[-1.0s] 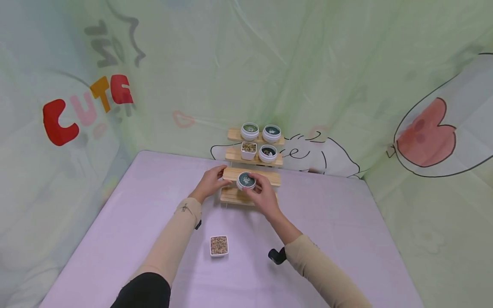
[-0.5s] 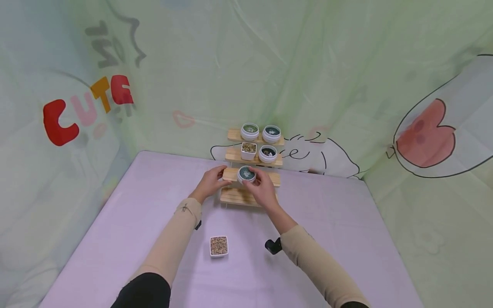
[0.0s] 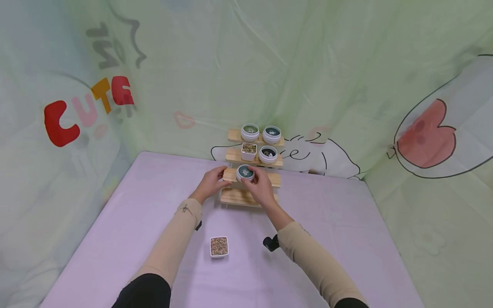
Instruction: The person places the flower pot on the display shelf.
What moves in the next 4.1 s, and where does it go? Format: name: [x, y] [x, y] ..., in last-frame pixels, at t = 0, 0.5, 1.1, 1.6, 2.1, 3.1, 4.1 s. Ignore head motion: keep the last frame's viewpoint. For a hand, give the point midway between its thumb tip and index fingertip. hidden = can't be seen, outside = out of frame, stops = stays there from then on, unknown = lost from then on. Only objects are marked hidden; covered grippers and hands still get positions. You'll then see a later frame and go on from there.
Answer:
right hand: [256, 173] [256, 171] [256, 173] [256, 185] [250, 207] [231, 249] [233, 247]

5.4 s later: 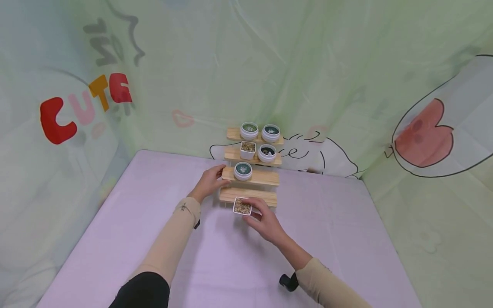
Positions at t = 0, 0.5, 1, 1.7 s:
square white pot with pebbles: [243, 207] [251, 196] [260, 185] [265, 175]
right hand: [254, 209] [263, 198] [272, 187] [277, 176]

